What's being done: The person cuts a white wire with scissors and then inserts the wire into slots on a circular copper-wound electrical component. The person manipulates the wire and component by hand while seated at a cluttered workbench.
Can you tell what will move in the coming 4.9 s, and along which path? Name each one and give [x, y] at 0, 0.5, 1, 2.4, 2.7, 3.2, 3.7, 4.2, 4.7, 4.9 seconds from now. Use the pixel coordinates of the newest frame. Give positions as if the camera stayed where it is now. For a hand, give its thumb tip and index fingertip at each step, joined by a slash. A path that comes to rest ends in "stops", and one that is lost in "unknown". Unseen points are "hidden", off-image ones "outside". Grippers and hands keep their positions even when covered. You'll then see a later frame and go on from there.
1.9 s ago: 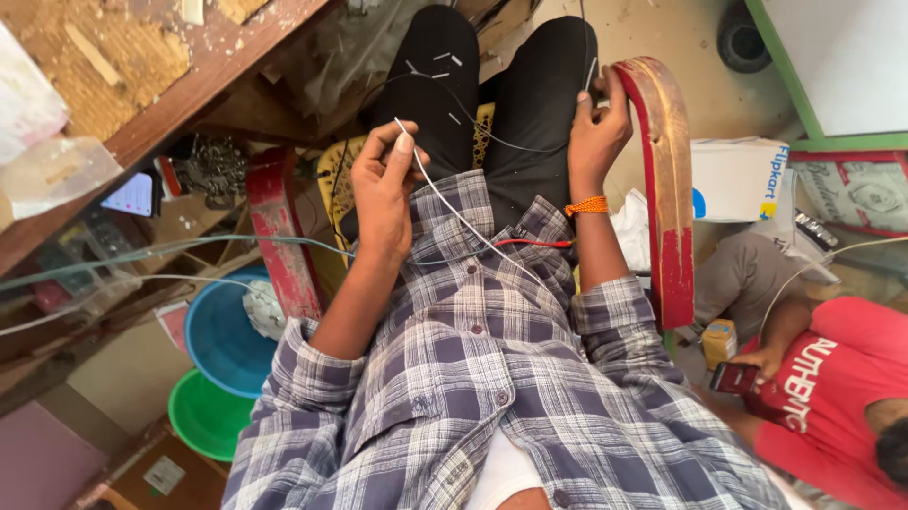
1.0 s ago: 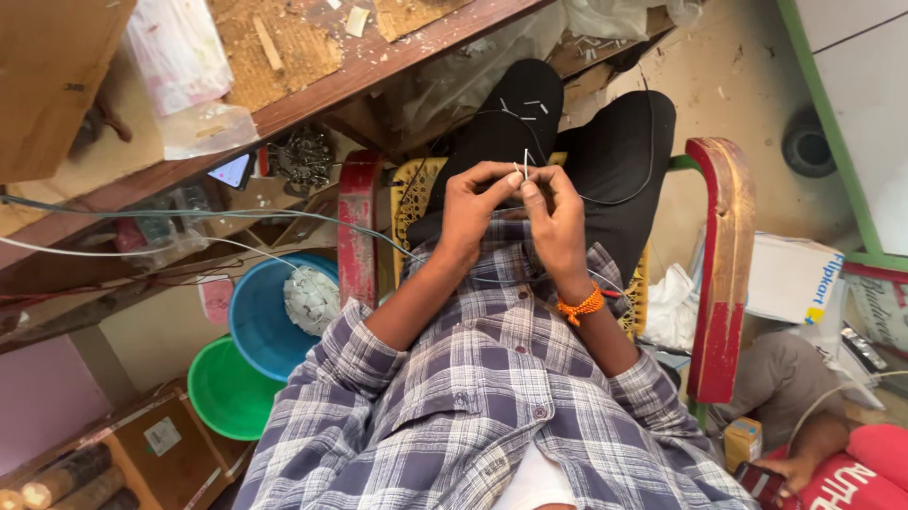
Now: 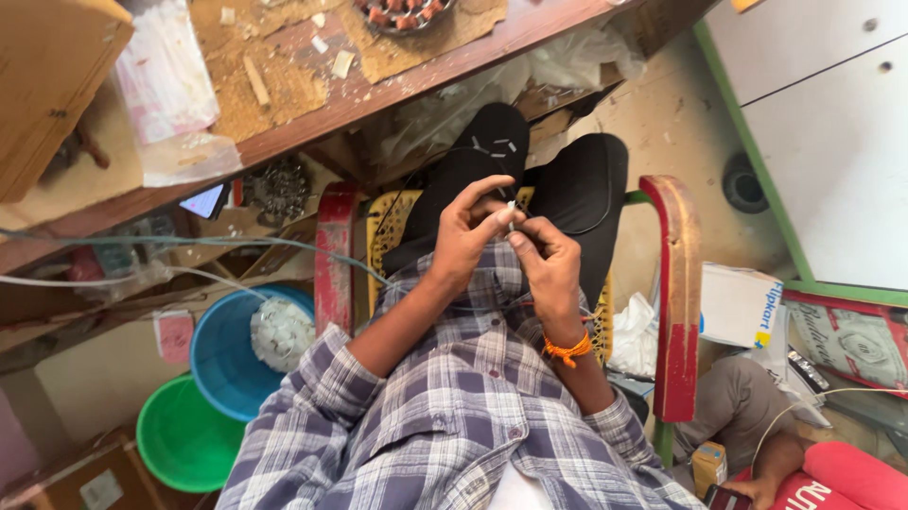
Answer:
steel scissors: hidden hidden hidden [520, 233] [520, 243] [527, 255] [521, 291] [670, 172] [594, 164] [562, 163]
long white wire: [511, 227] [541, 256] [571, 285] [679, 191] [635, 252] [640, 253] [613, 237] [571, 251] [593, 254] [601, 256]
short white wire pieces: [511, 208] hidden hidden [500, 207] [506, 219] [512, 239] [505, 276] [489, 226] [494, 193] [495, 197]
left hand: [507, 215]/[510, 188] [506, 255]/[509, 245] [511, 275]/[509, 268] [488, 209]/[496, 206] [491, 219]/[500, 219] [500, 244]/[505, 202] [499, 283]/[510, 277] [488, 237]/[500, 232] [491, 202]/[502, 189] [491, 203]/[504, 193]
right hand: [510, 231]/[508, 228] [520, 252]/[525, 242] [558, 222]/[563, 209] [535, 301]/[516, 262] [535, 308]/[514, 271] [545, 348]/[517, 317] [562, 382]/[518, 347] [576, 223]/[585, 192] [519, 212]/[532, 196] [506, 213]/[519, 196]

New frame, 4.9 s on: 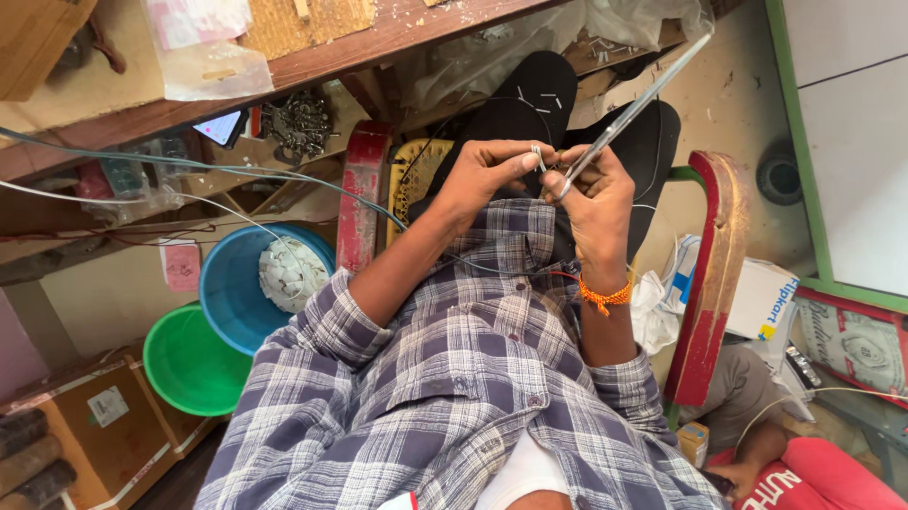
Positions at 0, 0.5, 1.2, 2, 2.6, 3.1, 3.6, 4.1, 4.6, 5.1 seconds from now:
steel scissors: [619, 125] [612, 117] [543, 128] [536, 132] [542, 137] [524, 134] [529, 137] [517, 147] [574, 161] [599, 163]
short white wire pieces: [538, 156] [514, 145] [490, 144] [464, 143] [469, 154] [459, 159] [452, 150] [437, 143] [474, 157] [511, 171]
left hand: [533, 161]/[547, 152] [515, 159]/[530, 150] [473, 153]/[477, 129] [470, 150]/[466, 123] [479, 164]/[449, 99] [467, 163]/[469, 135] [464, 165]/[429, 103] [448, 152]/[442, 127] [485, 180]/[491, 157] [510, 183]/[517, 153]
right hand: [547, 174]/[564, 157] [526, 168]/[543, 142] [491, 173]/[507, 143] [485, 176]/[498, 156] [486, 181]/[496, 161] [468, 188]/[481, 162] [472, 184]/[482, 158] [471, 183]/[494, 161] [492, 201]/[511, 176] [517, 190]/[536, 171]

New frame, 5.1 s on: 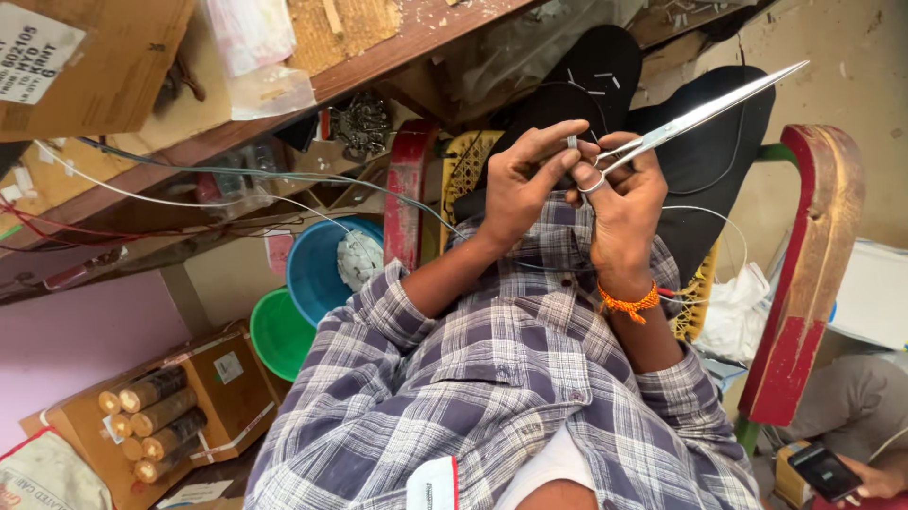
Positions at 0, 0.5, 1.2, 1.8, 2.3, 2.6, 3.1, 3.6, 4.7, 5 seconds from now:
steel scissors: [674, 127] [664, 130] [630, 155] [770, 116] outside outside outside outside outside outside
long white wire: [717, 214] [717, 214] [668, 172] [627, 136] outside outside outside outside outside outside
short white wire pieces: [572, 143] [567, 139] [597, 151] hidden hidden hidden outside outside outside outside
left hand: [570, 156]/[578, 123] [571, 148]/[547, 85] [591, 169]/[600, 133] [547, 144]/[547, 136] outside outside outside outside outside outside
right hand: [577, 162]/[600, 141] [575, 163]/[601, 140] [605, 157]/[620, 143] [662, 148]/[678, 128] [894, 124]/outside [654, 83]/[631, 30] outside outside outside outside

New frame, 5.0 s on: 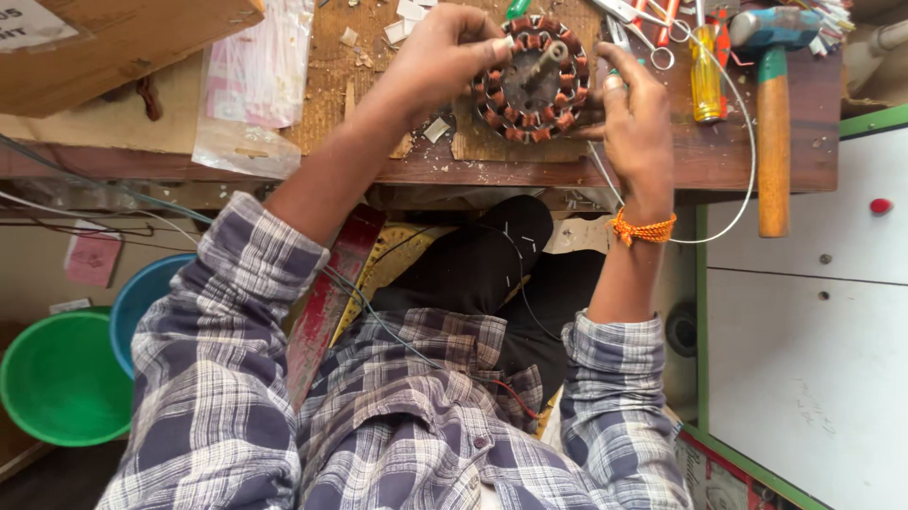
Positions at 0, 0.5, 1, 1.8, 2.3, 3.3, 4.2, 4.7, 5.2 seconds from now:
circular copper-wound stator: [531, 81] [525, 123] [541, 129] [548, 130] [560, 119] [541, 115] [518, 134] [543, 115] [519, 123]
short white wire pieces: [508, 42] [470, 138] [446, 156] [558, 83] [556, 61] [551, 60] hidden hidden hidden
left hand: [510, 51]/[502, 56] [466, 141]/[457, 144] [438, 160]/[441, 152] [558, 98]/[563, 83] [560, 55]/[553, 55] [553, 55]/[548, 57] [596, 2]/[590, 3] unknown
right hand: [610, 77]/[598, 44] [629, 74]/[606, 65] [593, 107]/[589, 94] [594, 110]/[594, 104] [587, 97]/[582, 103] [569, 104]/[570, 115] [619, 80]/[618, 83] [662, 64]/[642, 67] [649, 49]/[631, 51]

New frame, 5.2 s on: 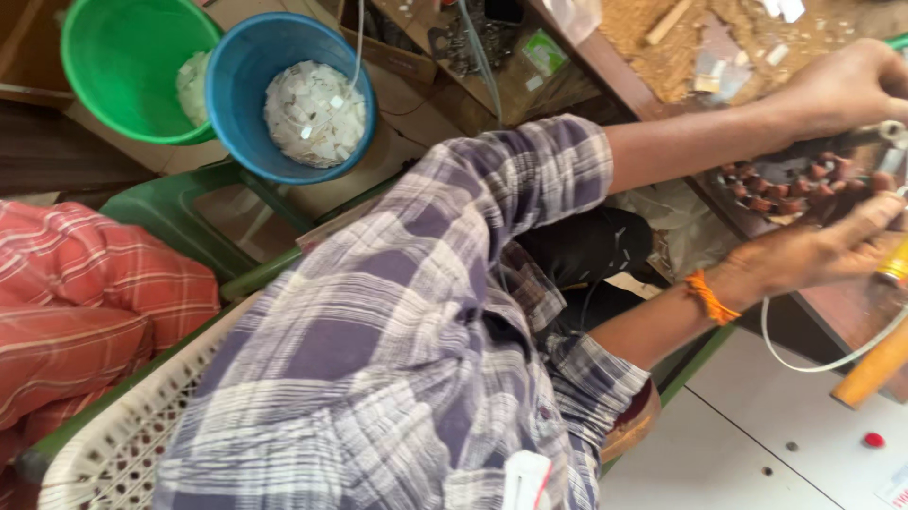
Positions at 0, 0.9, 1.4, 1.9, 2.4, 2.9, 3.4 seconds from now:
circular copper-wound stator: [794, 173] [753, 167] [762, 168] [754, 167] [743, 173] [741, 178] [729, 172]
short white wire pieces: hidden [846, 118] [848, 119] [837, 127] [819, 139] [797, 144] [805, 109]
left hand: outside [861, 117]/[849, 109] [864, 120]/[849, 111] [846, 126]/[832, 120] [827, 143]/[821, 133] [802, 153]/[798, 144] [798, 126]/[804, 115]
right hand: [897, 198]/[873, 187] [833, 174]/[825, 173] [831, 176]/[827, 174] [833, 163]/[837, 164] [813, 167]/[813, 171] [799, 171]/[807, 171] [777, 169]/[778, 169]

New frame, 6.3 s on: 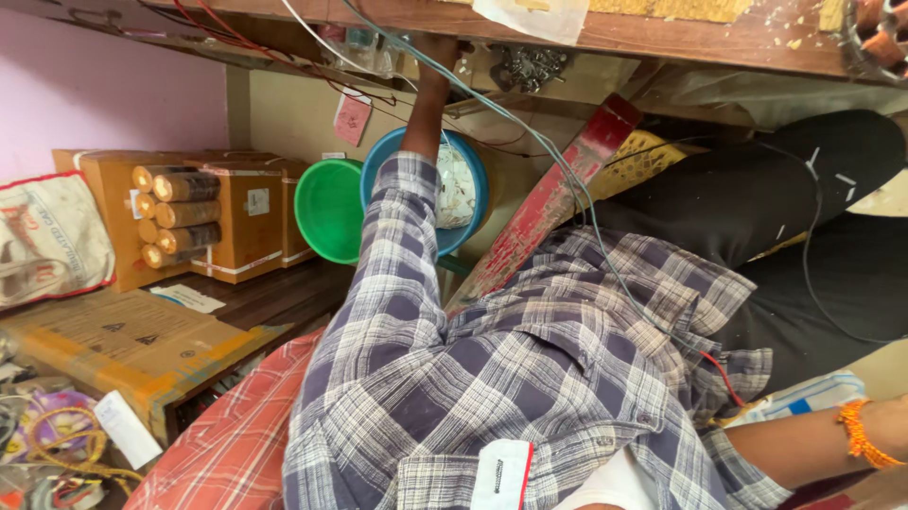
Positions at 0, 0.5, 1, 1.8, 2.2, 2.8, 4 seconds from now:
short white wire pieces: hidden hidden hidden [858, 89] [723, 205] [819, 108] outside

